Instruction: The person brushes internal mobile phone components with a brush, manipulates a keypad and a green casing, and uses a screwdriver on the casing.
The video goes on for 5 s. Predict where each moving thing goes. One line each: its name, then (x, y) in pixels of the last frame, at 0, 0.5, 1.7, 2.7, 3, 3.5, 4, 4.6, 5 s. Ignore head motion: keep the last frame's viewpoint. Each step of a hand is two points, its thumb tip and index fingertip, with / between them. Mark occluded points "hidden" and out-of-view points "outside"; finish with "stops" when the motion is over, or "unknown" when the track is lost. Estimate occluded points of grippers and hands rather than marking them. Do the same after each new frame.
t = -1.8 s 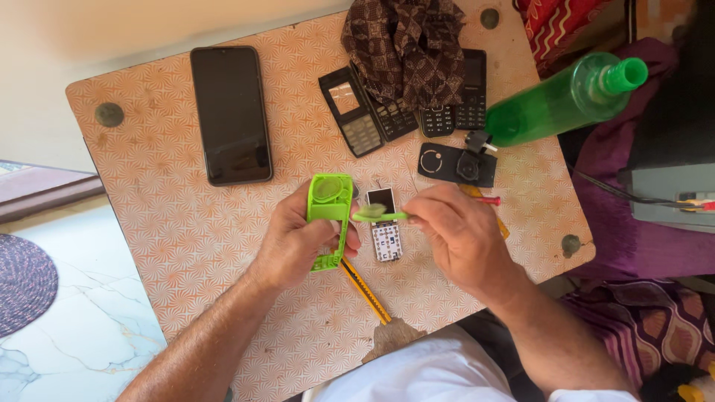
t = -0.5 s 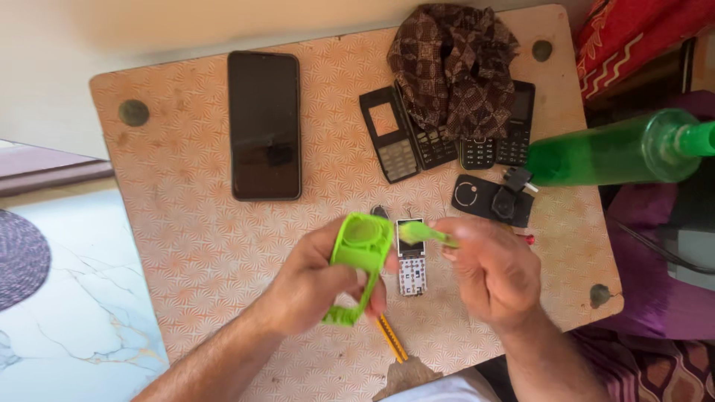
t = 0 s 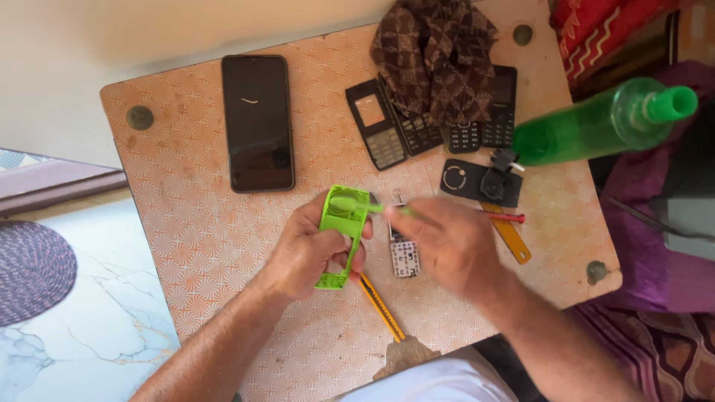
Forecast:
lime green phone casing: (341, 237) (338, 233) (341, 234) (340, 232) (339, 232) (337, 232) (330, 227) (336, 233) (337, 231)
green toothbrush: (397, 210) (415, 196) (400, 209) (388, 222) (401, 213) (408, 219) (373, 274) (372, 268) (385, 212)
left hand: (343, 242)/(363, 211) (342, 239)/(360, 207) (343, 245)/(358, 206) (344, 242)/(371, 208) (344, 218)/(364, 208) (299, 200)/(358, 202) (299, 197)/(348, 200) (297, 190)/(356, 198) (284, 188)/(361, 202)
right hand: (396, 206)/(375, 188) (439, 210)/(416, 188) (415, 223)/(396, 210) (411, 228)/(389, 214) (434, 226)/(413, 214) (433, 234)/(414, 224) (400, 280)/(377, 275) (400, 269)/(376, 259) (406, 213)/(386, 205)

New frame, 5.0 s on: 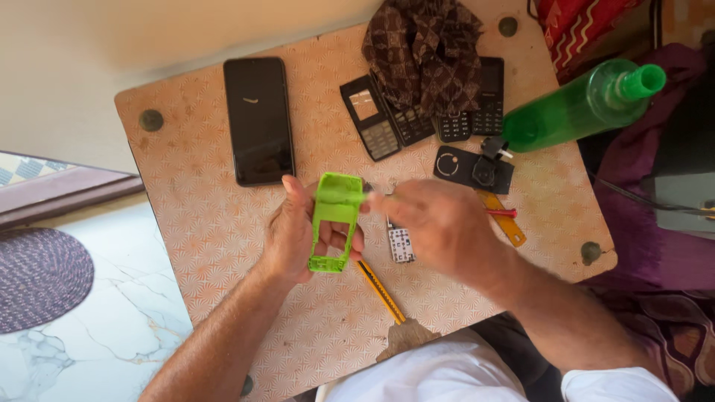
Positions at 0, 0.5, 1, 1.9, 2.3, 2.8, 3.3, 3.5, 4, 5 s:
lime green phone casing: (335, 221) (334, 219) (330, 219) (333, 221) (335, 222) (333, 220) (329, 222) (333, 221) (316, 214) (329, 221)
green toothbrush: (378, 199) (382, 189) (379, 200) (387, 189) (394, 190) (380, 211) (362, 238) (362, 240) (387, 225) (424, 174)
left hand: (283, 180)/(358, 194) (279, 178)/(360, 199) (273, 176)/(356, 178) (287, 178)/(353, 176) (287, 182)/(357, 177) (276, 178)/(351, 175) (259, 180)/(352, 176) (262, 182)/(356, 177) (303, 185)/(335, 182) (312, 215)/(361, 183)
right hand: (398, 201)/(378, 191) (405, 201)/(385, 187) (402, 209)/(378, 193) (414, 205)/(386, 187) (420, 204)/(395, 186) (400, 222)/(375, 209) (396, 240)/(368, 233) (390, 242)/(362, 232) (418, 235)/(397, 230) (414, 209)/(401, 183)

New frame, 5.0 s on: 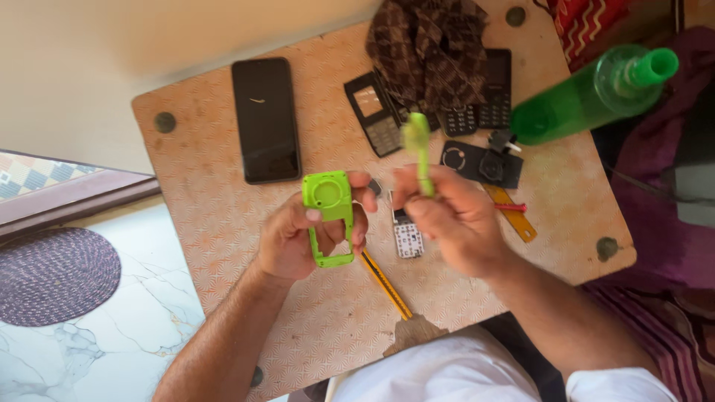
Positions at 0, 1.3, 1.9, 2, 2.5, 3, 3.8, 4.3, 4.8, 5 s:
lime green phone casing: (330, 219) (305, 205) (319, 217) (321, 221) (336, 219) (333, 220) (336, 220) (329, 221) (337, 209) (341, 215)
green toothbrush: (423, 172) (428, 170) (405, 184) (395, 196) (372, 202) (375, 194) (380, 204) (404, 195) (399, 202) (374, 225)
left hand: (312, 213)/(362, 182) (225, 172)/(329, 148) (245, 195)/(344, 160) (262, 194)/(345, 158) (348, 215)/(357, 167) (348, 214)/(355, 166) (349, 219)/(363, 171) (344, 220)/(354, 173) (347, 220)/(360, 185) (349, 221)/(361, 182)
right hand: (414, 208)/(400, 181) (438, 185)/(416, 169) (416, 198)/(407, 170) (406, 204)/(398, 182) (394, 202)/(378, 185) (393, 200)/(380, 183) (399, 208)/(385, 189) (414, 201)/(404, 184) (401, 212)/(393, 190) (392, 227)/(379, 205)

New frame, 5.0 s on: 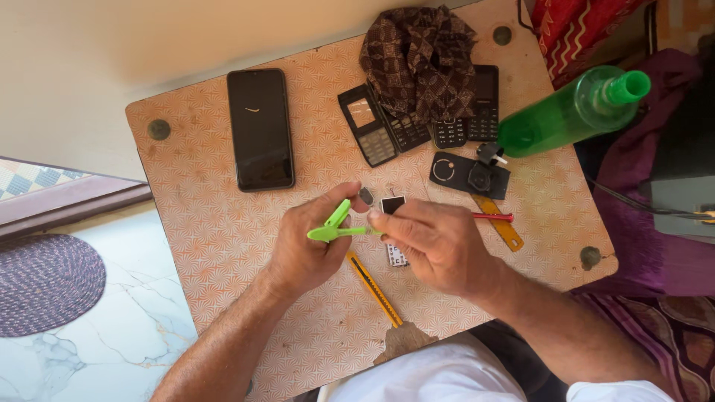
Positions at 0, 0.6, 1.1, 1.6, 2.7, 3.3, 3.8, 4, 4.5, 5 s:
lime green phone casing: (334, 220) (308, 216) (293, 212) (307, 222) (320, 224) (335, 227) (337, 197) (341, 194) (333, 195) (329, 206)
green toothbrush: (368, 230) (373, 218) (395, 229) (430, 236) (405, 213) stops
left hand: (342, 226)/(354, 188) (293, 191)/(327, 173) (273, 190)/(310, 174) (280, 196)/(331, 182) (288, 200)/(347, 178) (293, 201)/(360, 180) (358, 233)/(357, 215) (359, 233)/(357, 215) (353, 238)/(348, 228) (355, 237)/(335, 243)
right hand: (385, 232)/(372, 211) (387, 225)/(375, 205) (424, 240)/(409, 220) (439, 245)/(452, 244) (330, 282)/(334, 255) (355, 288)/(360, 260) (354, 248)/(360, 238) (375, 241)/(377, 229) (400, 225)/(397, 217) (478, 234)/(468, 220)

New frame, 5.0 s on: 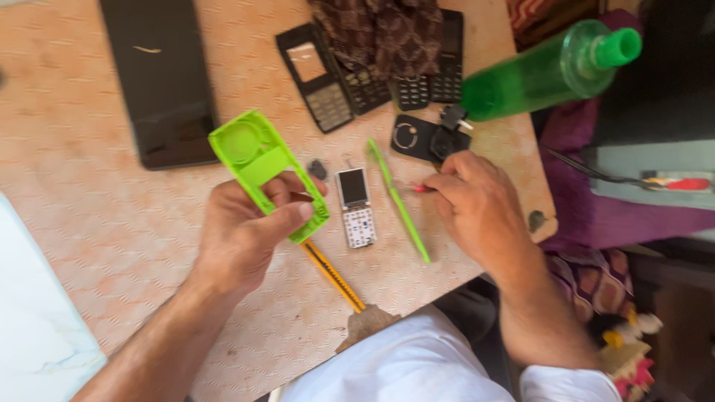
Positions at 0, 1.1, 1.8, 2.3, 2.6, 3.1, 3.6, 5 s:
small red screwdriver: (436, 189) (400, 209) (389, 187) (389, 187) (390, 189) (382, 191) (384, 193) (383, 210)
left hand: (306, 212)/(282, 222) (303, 202)/(304, 175) (304, 200)/(303, 183) (305, 201)/(303, 183) (306, 200)/(303, 184) (299, 196)/(297, 181) (301, 197)/(296, 183) (298, 199)/(292, 186)
right hand: (435, 197)/(426, 183) (372, 220)/(359, 204) (370, 201)/(357, 188) (368, 201)/(356, 189) (368, 204)/(358, 190) (356, 203)/(347, 192) (358, 201)/(350, 190) (352, 215)/(346, 202)

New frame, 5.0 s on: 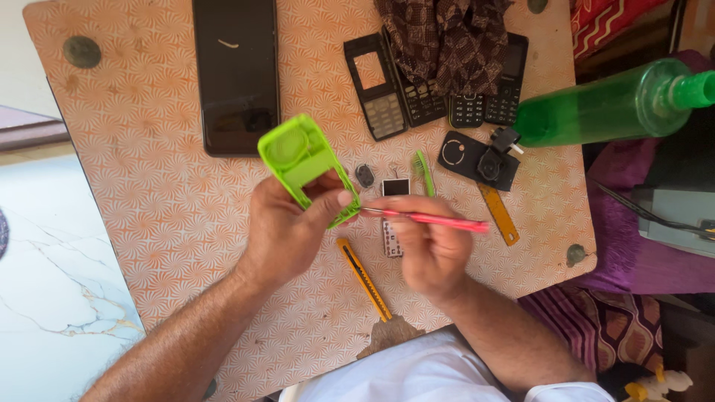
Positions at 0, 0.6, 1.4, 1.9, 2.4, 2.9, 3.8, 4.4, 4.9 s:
lime green phone casing: (309, 172) (301, 197) (344, 245) (290, 200) (278, 166) (280, 163) (180, 127) (124, 117) (205, 115)
small red screwdriver: (428, 219) (451, 227) (392, 228) (405, 234) (425, 197) (505, 219) (362, 218) (310, 192) (464, 149)
left hand: (345, 196)/(340, 184) (352, 208)/(354, 194) (362, 237)/(365, 196) (338, 187)/(334, 174) (332, 177)/(327, 162) (331, 176)/(321, 157) (250, 132)/(237, 123) (199, 112)/(192, 106) (271, 148)/(243, 112)
right hand: (400, 220)/(395, 206) (425, 230)/(419, 218) (369, 204)/(376, 203) (376, 218)/(379, 220) (401, 198)/(388, 197) (482, 226)/(467, 247) (364, 219)/(356, 209) (329, 190)/(326, 181) (438, 157)/(435, 156)

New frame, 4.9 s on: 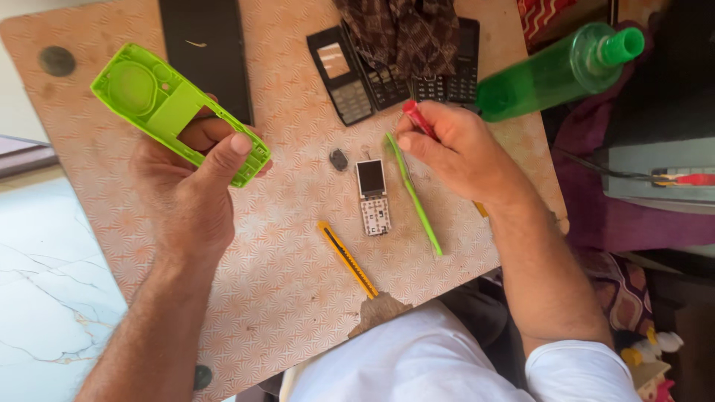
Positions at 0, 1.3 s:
lime green phone casing: (179, 115) (289, 173)
small red screwdriver: (427, 128) (438, 117)
left hand: (243, 140)/(214, 111) (306, 187)/(277, 143)
right hand: (403, 138)/(401, 139) (419, 125)/(425, 119)

